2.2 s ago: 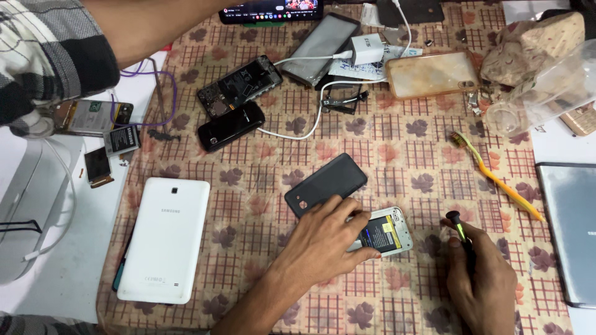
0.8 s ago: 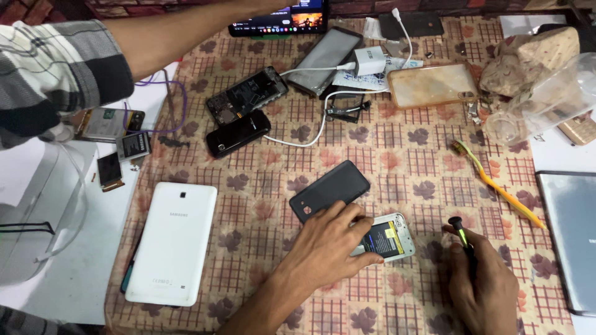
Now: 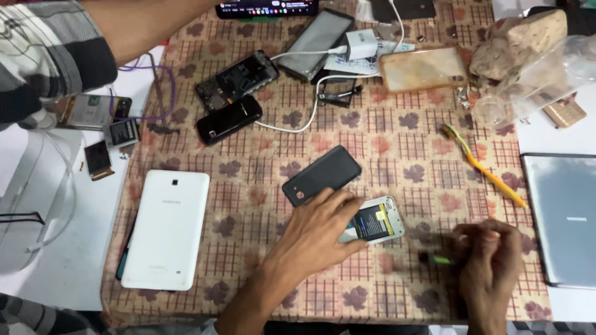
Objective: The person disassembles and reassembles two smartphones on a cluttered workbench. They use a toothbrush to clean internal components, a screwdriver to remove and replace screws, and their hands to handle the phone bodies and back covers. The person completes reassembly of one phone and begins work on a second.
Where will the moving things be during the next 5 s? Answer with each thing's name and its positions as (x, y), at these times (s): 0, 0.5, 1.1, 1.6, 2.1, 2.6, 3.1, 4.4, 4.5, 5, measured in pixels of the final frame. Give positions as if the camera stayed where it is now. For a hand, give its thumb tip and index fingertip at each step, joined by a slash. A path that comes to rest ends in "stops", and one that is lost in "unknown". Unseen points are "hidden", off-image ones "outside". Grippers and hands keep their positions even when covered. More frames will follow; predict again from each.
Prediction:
black and green screwdriver: (456, 262) (445, 250) (459, 253) (438, 229) (425, 217) (426, 203) (441, 212) (430, 211) (431, 210) (425, 211)
white smartphone with exposed battery: (364, 222) (359, 237) stops
left hand: (361, 250)/(353, 203) (354, 265)/(340, 207) (342, 264)/(316, 218) (332, 259)/(329, 241) (384, 262)/(378, 240) (396, 250)/(387, 228) (395, 246)/(389, 231) (398, 248)/(387, 223) stops
right hand: (489, 229)/(472, 224) (471, 257)/(434, 232) (430, 246)/(448, 238) (419, 230)/(472, 213) (407, 226)/(453, 192) (410, 213)/(452, 175) (424, 219)/(474, 186) (411, 223)/(462, 183) (414, 221)/(467, 185) (408, 222)/(454, 187)

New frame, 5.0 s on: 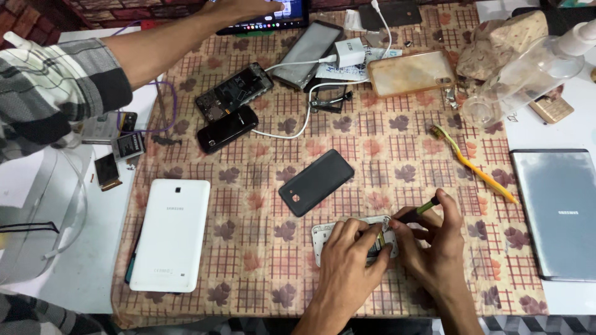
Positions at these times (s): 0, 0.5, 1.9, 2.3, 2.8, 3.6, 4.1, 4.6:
black and green screwdriver: (413, 213) (420, 214) (407, 208) (419, 207) (441, 209) (429, 254) (428, 258) (418, 278)
left hand: (387, 250)/(376, 226) (388, 249)/(377, 226) (391, 249)/(381, 226) (389, 252)/(379, 226) (381, 251)/(384, 242) (365, 259)/(365, 254) (353, 267)/(348, 256) (353, 263)/(347, 253)
right hand: (398, 224)/(439, 190) (401, 225)/(451, 190) (395, 222)/(420, 171) (400, 222)/(443, 179) (419, 216)/(476, 183) (406, 253)/(483, 236) (402, 257)/(472, 250) (397, 272)/(438, 268)

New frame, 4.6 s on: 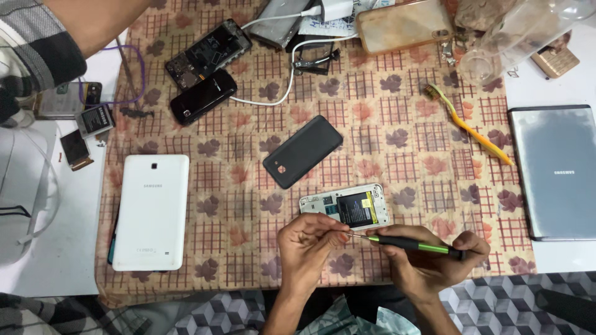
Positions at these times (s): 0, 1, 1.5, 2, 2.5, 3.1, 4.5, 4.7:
black and green screwdriver: (408, 244) (403, 251) (403, 233) (374, 217) (358, 221) (360, 218) (359, 221) (356, 222)
white smartphone with exposed battery: (344, 210) (344, 210) (344, 210) (350, 219) (355, 222) stops
left hand: (342, 232)/(335, 222) (344, 237)/(336, 227) (300, 238)/(288, 214) (313, 255)/(286, 199) (315, 257)/(288, 200) (323, 263)/(303, 213) (319, 255)/(304, 217) (318, 254)/(304, 217)
right hand: (387, 238)/(429, 234) (385, 250)/(437, 247) (383, 235)/(436, 223) (360, 223)/(398, 197) (353, 225)/(378, 207) (353, 222)/(382, 195) (355, 225)/(380, 205) (353, 226)/(371, 209)

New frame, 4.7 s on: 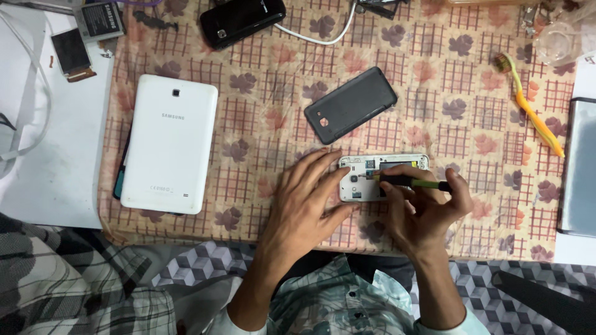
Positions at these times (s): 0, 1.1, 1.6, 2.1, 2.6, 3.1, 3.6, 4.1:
black and green screwdriver: (408, 181) (390, 177) (391, 179) (385, 159) (368, 156) (370, 157) (369, 152) (362, 151)
white smartphone with exposed battery: (384, 178) (382, 176) (381, 177) (383, 174) (381, 167) stops
left hand: (352, 208)/(342, 167) (351, 205)/(343, 168) (350, 203)/(341, 167) (351, 201)/(344, 164) (351, 196)/(343, 159) (353, 195)/(342, 160) (355, 195)/(346, 155) (354, 191)/(348, 152)
right hand: (395, 184)/(440, 170) (366, 181)/(387, 156) (367, 185)/(373, 169) (373, 173)/(387, 162) (362, 180)/(385, 149) (368, 169)/(399, 149) (366, 171)/(390, 145) (359, 162)/(385, 148)

